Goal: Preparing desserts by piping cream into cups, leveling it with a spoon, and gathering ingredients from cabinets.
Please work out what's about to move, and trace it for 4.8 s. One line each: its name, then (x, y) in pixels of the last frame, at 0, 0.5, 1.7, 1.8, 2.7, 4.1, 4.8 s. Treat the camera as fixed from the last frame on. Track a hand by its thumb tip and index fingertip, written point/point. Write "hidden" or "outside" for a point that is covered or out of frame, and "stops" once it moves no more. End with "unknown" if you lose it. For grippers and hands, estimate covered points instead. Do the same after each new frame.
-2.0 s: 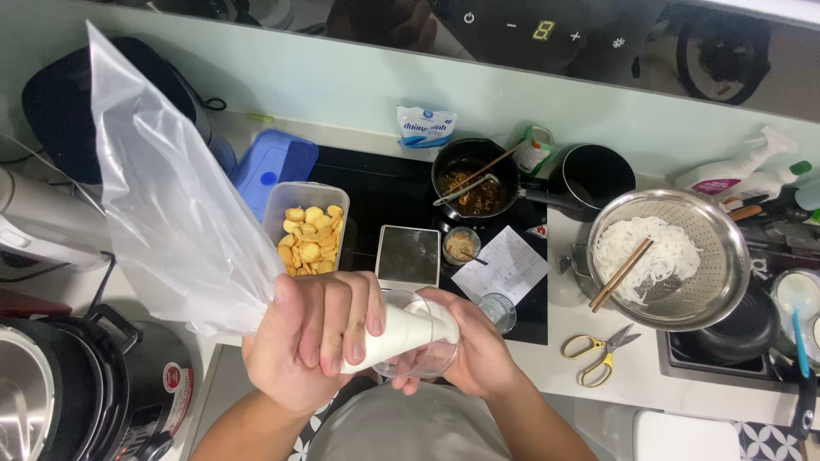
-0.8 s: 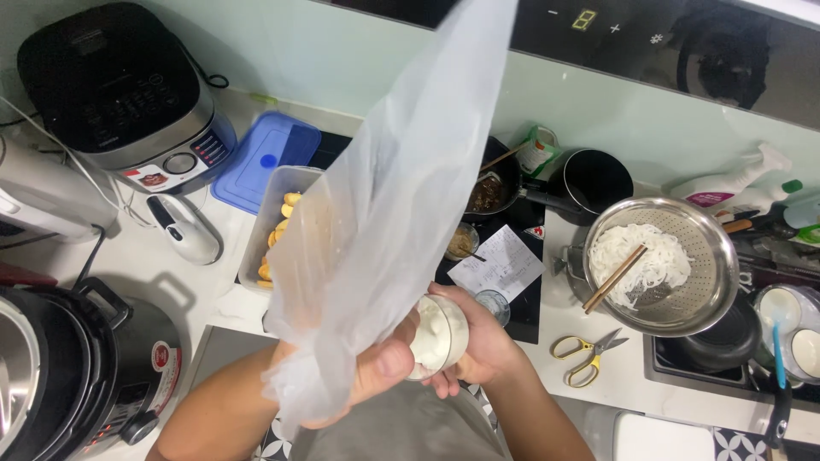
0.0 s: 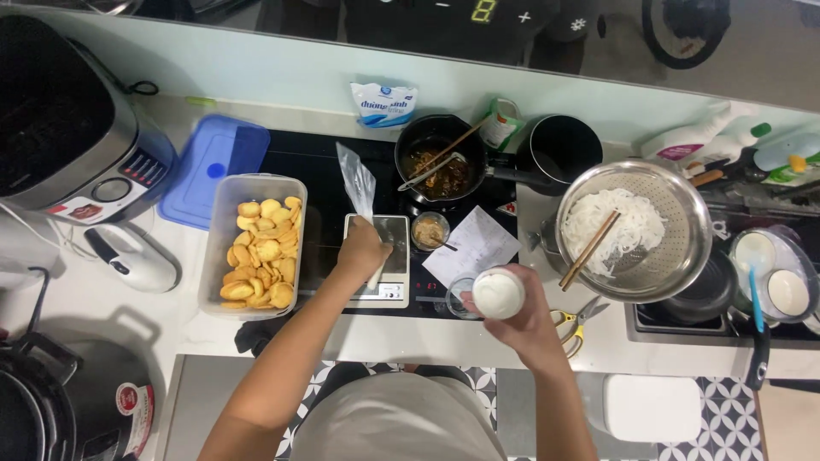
clear dessert cup: (498, 293) (458, 292) (483, 293) (485, 292) (473, 274) (482, 275) (473, 269)
round golden biscuit: hidden hidden (333, 255) (375, 252) hidden (431, 237) (436, 239)
left hand: (391, 246)/(361, 227) (387, 256)/(360, 239) (327, 260)/(318, 253) (368, 254)/(363, 248) (424, 250)/(427, 251) (437, 244)/(435, 234) (429, 243)/(436, 233)
right hand: (484, 322)/(498, 270) (444, 315)/(452, 273) (469, 317)/(479, 275) (470, 316)/(482, 274) (458, 298)/(468, 256) (465, 297)/(481, 256) (458, 291)/(477, 250)

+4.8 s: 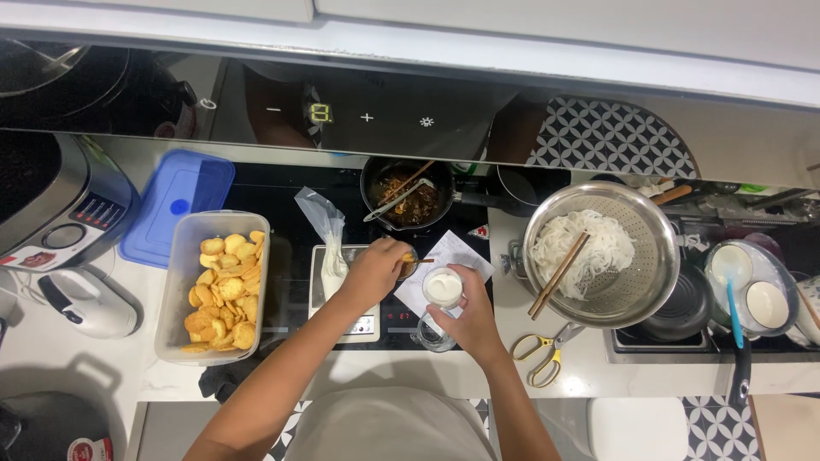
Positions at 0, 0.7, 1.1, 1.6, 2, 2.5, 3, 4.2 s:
clear dessert cup: (443, 287) (444, 286) (441, 287) (438, 286) (434, 292) (432, 299) (408, 305) (369, 308)
round golden biscuit: (407, 257) (404, 253) (404, 255) (400, 251) (428, 280) (429, 295) (405, 306) (371, 307)
black cloth: (223, 380) (223, 380) (223, 380) (223, 380) (223, 380) (223, 380) (223, 380) (257, 366)
left hand: (400, 262)/(407, 251) (408, 260)/(405, 250) (402, 259)/(404, 255) (398, 248)/(399, 246) (423, 291)/(431, 275) (404, 319)/(422, 303) (383, 326)/(395, 314) (271, 379)/(270, 359)
right hand: (429, 310)/(447, 267) (429, 308)/(446, 270) (427, 310)/(445, 269) (425, 309)/(441, 267) (414, 314)/(430, 262) (411, 328)/(420, 267) (388, 338)/(397, 273) (387, 340)/(367, 262)

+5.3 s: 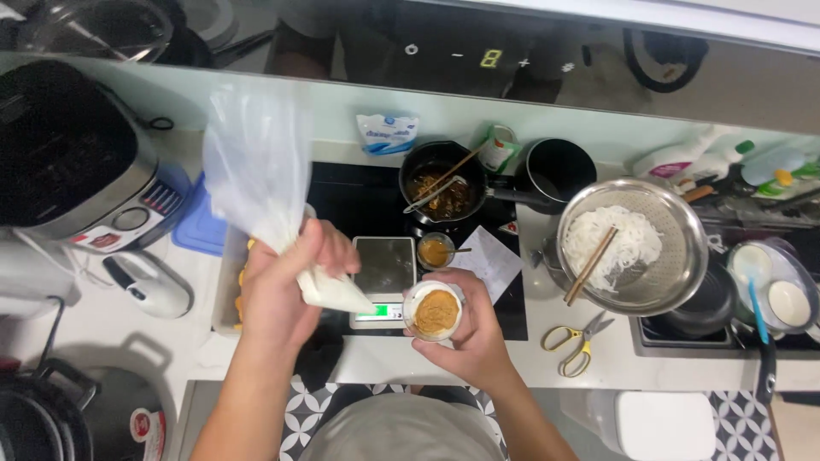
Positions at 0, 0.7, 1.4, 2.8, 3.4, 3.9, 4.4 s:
piping bag of white cream: (275, 205) (229, 243) (248, 231) (313, 251) (286, 259) (432, 272) (446, 281)
clear dessert cup: (433, 310) (396, 321) (405, 316) (415, 347) (409, 353) (447, 351) (452, 337)
round golden biscuit: (436, 311) (399, 325) (405, 328) (417, 335) (410, 352) hidden hidden
left hand: (311, 223)/(319, 254) (267, 268)/(305, 323) (294, 283)/(334, 342) (325, 316)/(327, 371) (301, 334)/(336, 363) (390, 386)/(391, 356) (418, 411)/(408, 368)
right hand: (417, 343)/(437, 278) (390, 361)/(412, 288) (409, 356)/(410, 278) (411, 293)/(375, 347) (427, 302)/(379, 332) (446, 302)/(405, 306) (436, 304)/(391, 329)

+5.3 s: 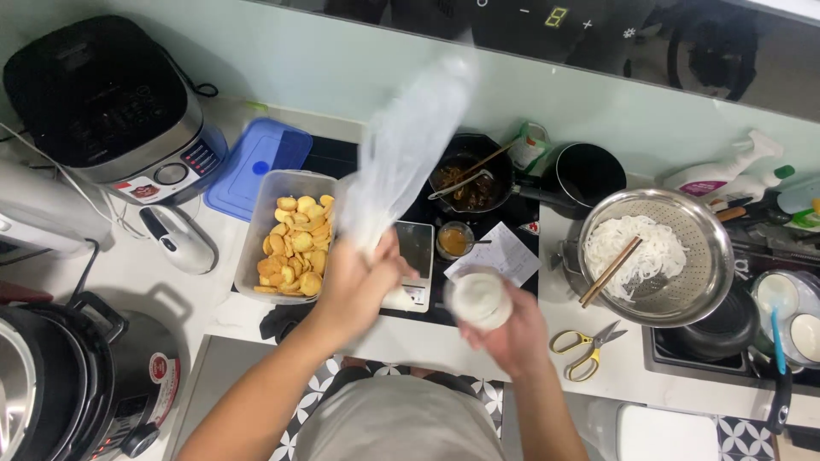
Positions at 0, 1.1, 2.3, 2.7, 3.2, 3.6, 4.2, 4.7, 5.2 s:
piping bag of white cream: (382, 192) (401, 192) stops
clear dessert cup: (479, 300) (512, 279) (560, 295) (600, 305) (592, 298) (569, 288) (522, 268) (514, 265) (505, 262)
round golden biscuit: hidden hidden (446, 233) (455, 241) (458, 237) (460, 233) (453, 229) (462, 219) (459, 230)
left hand: (398, 262)/(392, 258) (323, 273)/(318, 249) (442, 242)/(449, 227) (450, 246)/(454, 234) (444, 238)/(447, 239) (455, 241)/(454, 231) (452, 229)/(455, 221) (464, 223)/(458, 213) (457, 235)/(453, 229)
right hand: (508, 282)/(465, 276) (534, 301)/(504, 253) (583, 324)/(558, 269) (624, 333)/(595, 280) (616, 326)/(587, 272) (571, 317)/(572, 262) (510, 291)/(527, 246) (503, 289)/(519, 245) (494, 282)/(511, 243)

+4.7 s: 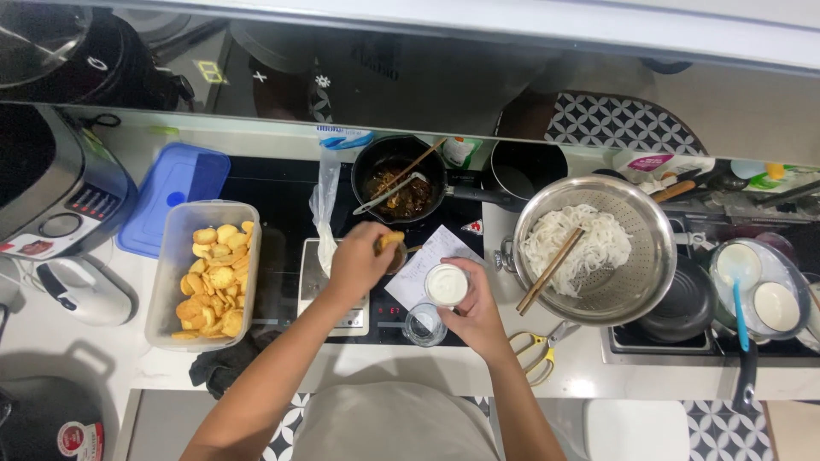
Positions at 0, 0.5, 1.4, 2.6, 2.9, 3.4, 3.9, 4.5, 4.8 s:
piping bag of white cream: (325, 215) (325, 215) (325, 215) (325, 215) (325, 215) (325, 215) (325, 215) (325, 230) (288, 255)
clear dessert cup: (446, 284) (440, 280) (429, 279) (410, 286) (407, 288) (381, 300) (375, 299) (345, 300) (293, 294)
round golden biscuit: (391, 239) (392, 251) (420, 274) (410, 287) (406, 289) (385, 302) (392, 293) (355, 295) (316, 291)
black cloth: (220, 366) (220, 366) (220, 366) (220, 366) (220, 366) (220, 366) (229, 374) outside outside
left hand: (394, 244)/(386, 234) (390, 256)/(386, 250) (414, 274)/(408, 264) (409, 282)/(396, 275) (398, 289)/(398, 280) (369, 315)/(377, 301) (275, 368)/(275, 359) (322, 276)/(319, 264) (291, 323)/(310, 297)
right hand: (438, 311)/(448, 262) (431, 302)/(443, 259) (418, 304)/(429, 257) (397, 315)/(406, 259) (395, 320)/(401, 260) (379, 331)/(381, 269) (390, 321)/(402, 264) (355, 318)/(360, 278) (328, 318)/(345, 238)

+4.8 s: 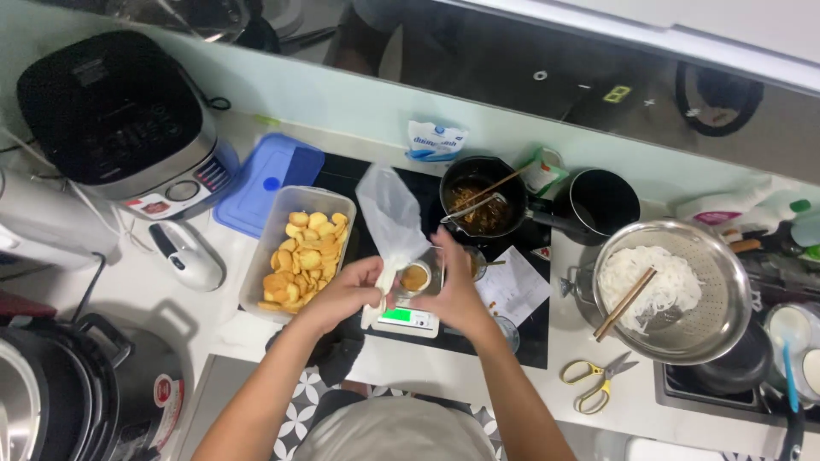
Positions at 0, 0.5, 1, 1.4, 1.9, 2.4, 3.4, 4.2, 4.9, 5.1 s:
piping bag of white cream: (391, 237) (402, 191) (396, 224) (254, 197) (249, 187) (304, 191) (339, 210) (335, 203) (335, 214) (343, 217)
clear dessert cup: (414, 277) (414, 277) (414, 277) (400, 273) (410, 290) (448, 311) (448, 347) (439, 354) (441, 361) (443, 368)
round golden biscuit: (414, 277) (414, 277) (405, 275) (398, 274) (408, 294) (436, 313) (439, 342) (446, 336) (446, 341) (448, 343)
left hand: (378, 300)/(397, 280) (407, 236)/(399, 267) (397, 246)/(409, 272) (316, 239)/(314, 244) (297, 188)/(308, 266) (329, 191)/(331, 277) (378, 192)/(347, 283) (399, 195)/(356, 280) (402, 202)/(356, 289) (414, 207)/(361, 292)
right hand: (411, 302)/(441, 231) (414, 165)/(404, 193) (395, 153)/(388, 172) (394, 293)/(403, 253) (398, 328)/(421, 259) (415, 347)/(438, 268) (469, 341)/(433, 268) (477, 335)/(410, 280) (459, 287)/(387, 317) (449, 283)/(386, 317)

